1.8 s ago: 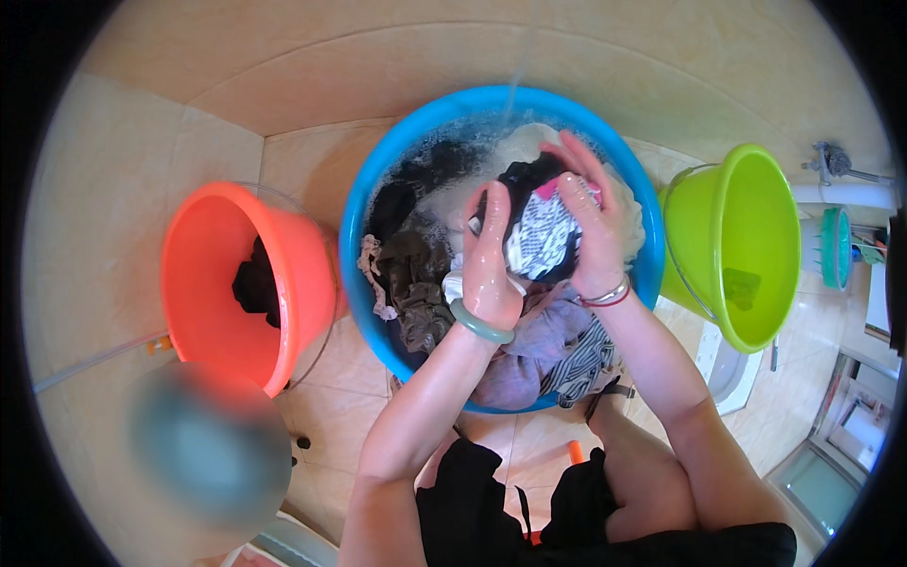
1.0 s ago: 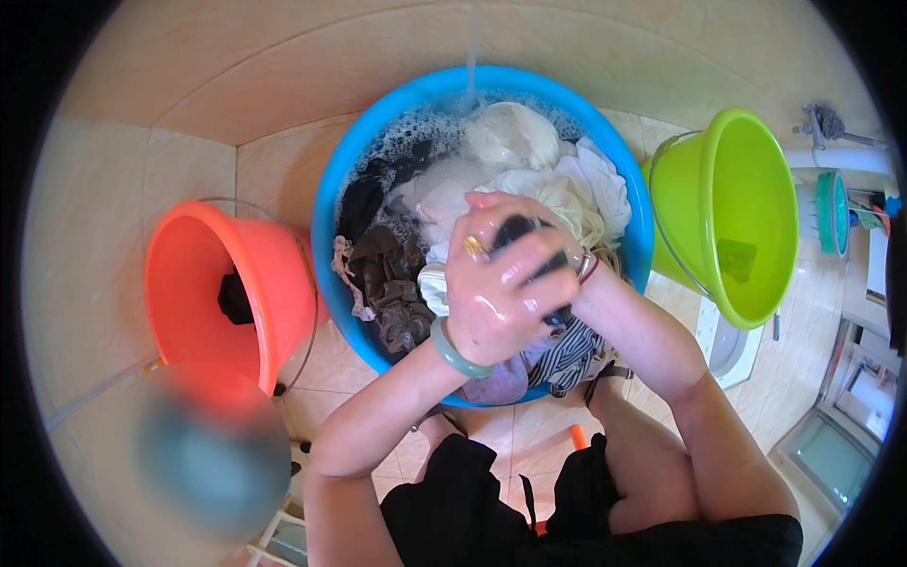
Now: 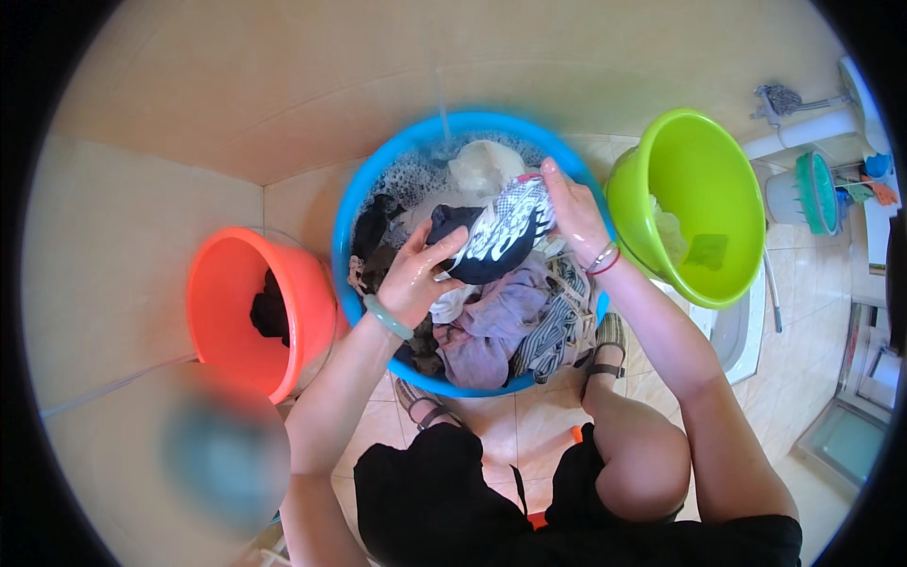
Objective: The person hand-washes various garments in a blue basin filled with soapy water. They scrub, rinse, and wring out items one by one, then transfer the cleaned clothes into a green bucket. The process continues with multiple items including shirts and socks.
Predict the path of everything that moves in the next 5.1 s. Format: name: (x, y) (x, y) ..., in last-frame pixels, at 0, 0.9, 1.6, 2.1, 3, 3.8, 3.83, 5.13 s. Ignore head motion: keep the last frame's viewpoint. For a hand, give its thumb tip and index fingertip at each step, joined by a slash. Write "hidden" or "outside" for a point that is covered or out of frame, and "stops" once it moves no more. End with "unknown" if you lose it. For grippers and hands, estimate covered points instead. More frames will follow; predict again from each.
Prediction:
black and white patterned garment: (496, 234) (710, 218) (668, 241) stops
cream shirt with light blue print: (486, 166) (486, 166) (486, 166) (486, 166) (485, 186) (509, 151) (511, 146) (439, 199)
left hand: (454, 224)/(455, 213) (727, 191)/(709, 181) outside (363, 31)/(384, 26) (458, 203)/(454, 194) (469, 240)/(463, 193) (468, 244)/(465, 197) (427, 215)/(420, 195)
right hand: (538, 167)/(523, 190) (706, 215)/(708, 202) outside outside (491, 188)/(492, 184) (527, 138)/(521, 86) (527, 131)/(522, 75) (453, 192)/(450, 160)

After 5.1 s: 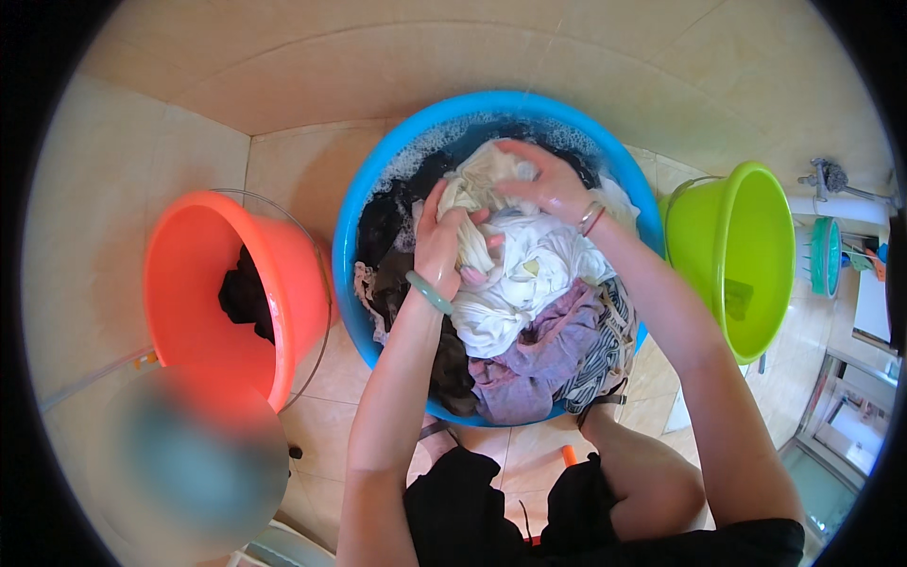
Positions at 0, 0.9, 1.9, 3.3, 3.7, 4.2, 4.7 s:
cream shirt with light blue print: (479, 191) (489, 235) (457, 208) (491, 239) (515, 208) (702, 140) (499, 209)
left hand: (464, 209)/(456, 181) (445, 192)/(451, 163) (434, 205)/(430, 182) (457, 200)/(454, 197) (533, 163)/(476, 56) unknown
right hand: (501, 187)/(501, 146) (432, 335)/(420, 320) (488, 206)/(479, 171) (505, 174)/(512, 167) (523, 299)/(551, 214) (591, 310)/(569, 222) (538, 231)/(538, 182)

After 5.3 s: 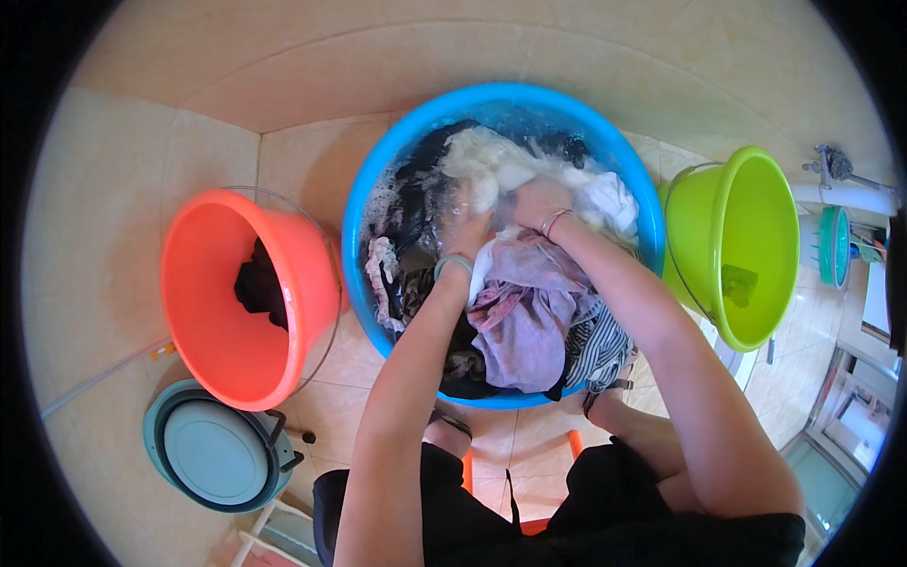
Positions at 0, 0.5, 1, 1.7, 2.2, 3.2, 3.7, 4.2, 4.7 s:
cream shirt with light blue print: (499, 173) (503, 175) (639, 200) (510, 173) (497, 202) (596, 255) (565, 277) (609, 288) (576, 251)
left hand: (494, 228)/(492, 201) (447, 204)/(466, 178) (749, 29)/outside (525, 248)/(476, 200) (522, 235)/(498, 193) (551, 267)/(569, 250) (509, 290)/(567, 258) (563, 316)/(613, 285) (609, 303)/(546, 263)
right hand: (514, 206)/(520, 197) (551, 194)/(550, 183) (569, 145)/outside (497, 219)/(491, 205) (504, 203)/(502, 181) (648, 202)/(661, 134) (631, 207)/(583, 194) (675, 163)/(583, 148) (532, 202)/(541, 183)

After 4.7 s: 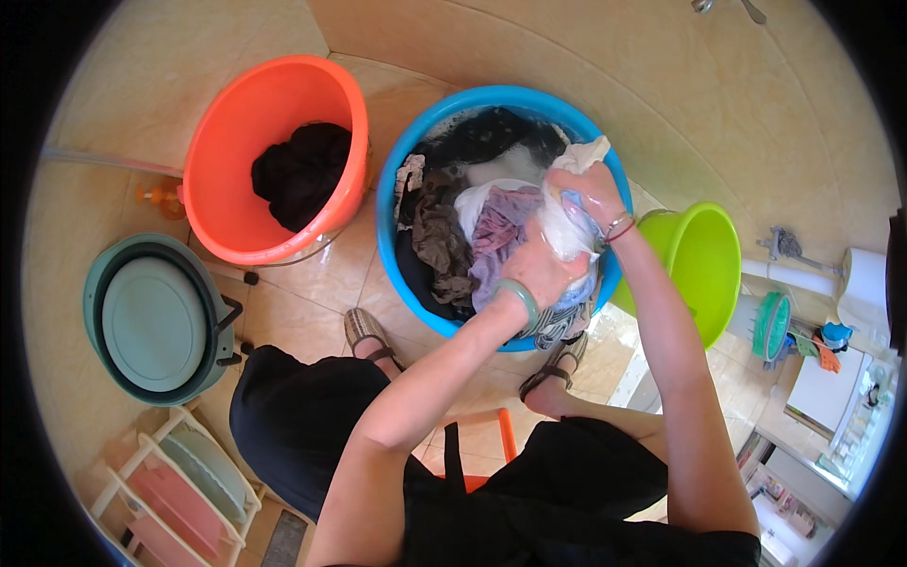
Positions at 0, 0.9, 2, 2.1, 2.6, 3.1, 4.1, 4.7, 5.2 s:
cream shirt with light blue print: (570, 220) (572, 226) (571, 222) (567, 221) (606, 248) (572, 248) (545, 223) (700, 273) (691, 258)
left hand: (586, 258)/(543, 225) (573, 224)/(572, 210) (517, 188)/(547, 187) (539, 189)/(534, 176) (607, 291)/(636, 275) (595, 346)/(613, 334) (519, 194)/(518, 177) (719, 230)/(700, 244) (610, 283)/(608, 275)
right hand: (551, 176)/(559, 169) (618, 176)/(593, 157) (638, 210)/(634, 183) (644, 212)/(623, 187) (597, 221)/(574, 184) (564, 209)/(554, 209) (607, 182)/(589, 182) (757, 255)/(746, 249) (715, 261)/(710, 262)

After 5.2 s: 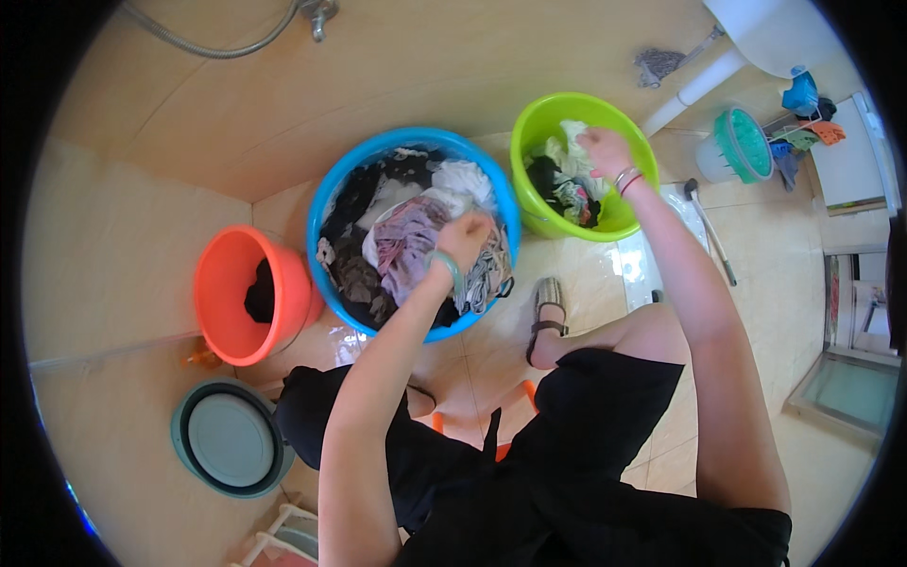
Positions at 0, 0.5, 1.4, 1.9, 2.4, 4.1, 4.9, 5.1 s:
large blue basin: (412, 234) (418, 235) (376, 247) (420, 238) (424, 240) (446, 276) stops
lilac garment: (410, 247) (410, 247) (410, 247) (410, 247) (410, 247) (401, 183) (424, 235) (425, 241)
left hand: (487, 228)/(489, 223) (434, 335)/(445, 316) (282, 47)/(319, 44) (446, 341)/(451, 320) (449, 342)/(450, 332) (352, 201)/(360, 156) (418, 250)/(418, 241) (423, 253)/(420, 249)
right hand: (577, 138)/(579, 143) (441, 290)/(442, 267) (341, 10)/(344, 14) (473, 329)/(468, 314) (473, 331)/(477, 323) (456, 182)/(461, 159) (425, 233)/(424, 224) (420, 231)/(418, 229)

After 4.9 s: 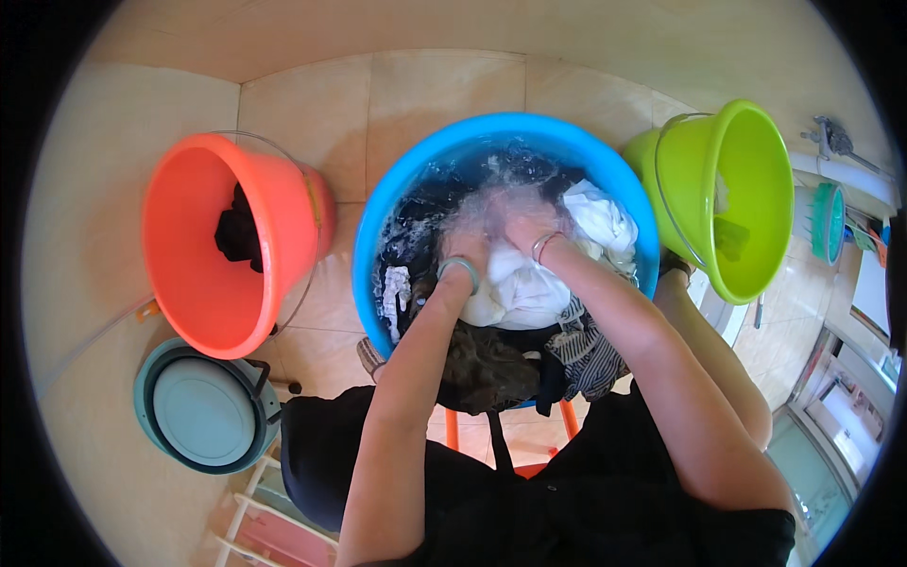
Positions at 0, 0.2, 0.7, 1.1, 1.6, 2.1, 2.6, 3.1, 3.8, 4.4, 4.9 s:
lilac garment: (496, 217) (490, 218) (486, 236) (520, 270) (526, 275) (489, 220) (485, 228) (497, 281) (504, 214) (492, 221) (513, 240)
left hand: (482, 234)/(480, 217) (478, 226)/(471, 215) (456, 236)/(482, 209) (502, 259)/(543, 244) (492, 250)/(508, 247) (485, 241)/(472, 209) (472, 205)/(485, 205) (502, 277)/(504, 244) (499, 251)/(476, 223) (491, 238)/(470, 213) (491, 257)/(518, 237)
right hand: (498, 215)/(496, 197) (488, 206)/(483, 197) (507, 333)/(507, 322) (476, 413)/(475, 405) (529, 238)/(538, 241) (514, 244)/(500, 215) (504, 236)/(499, 223) (455, 409)/(465, 393) (561, 224)/(568, 205) (508, 213)/(510, 190) (554, 334)/(570, 343)

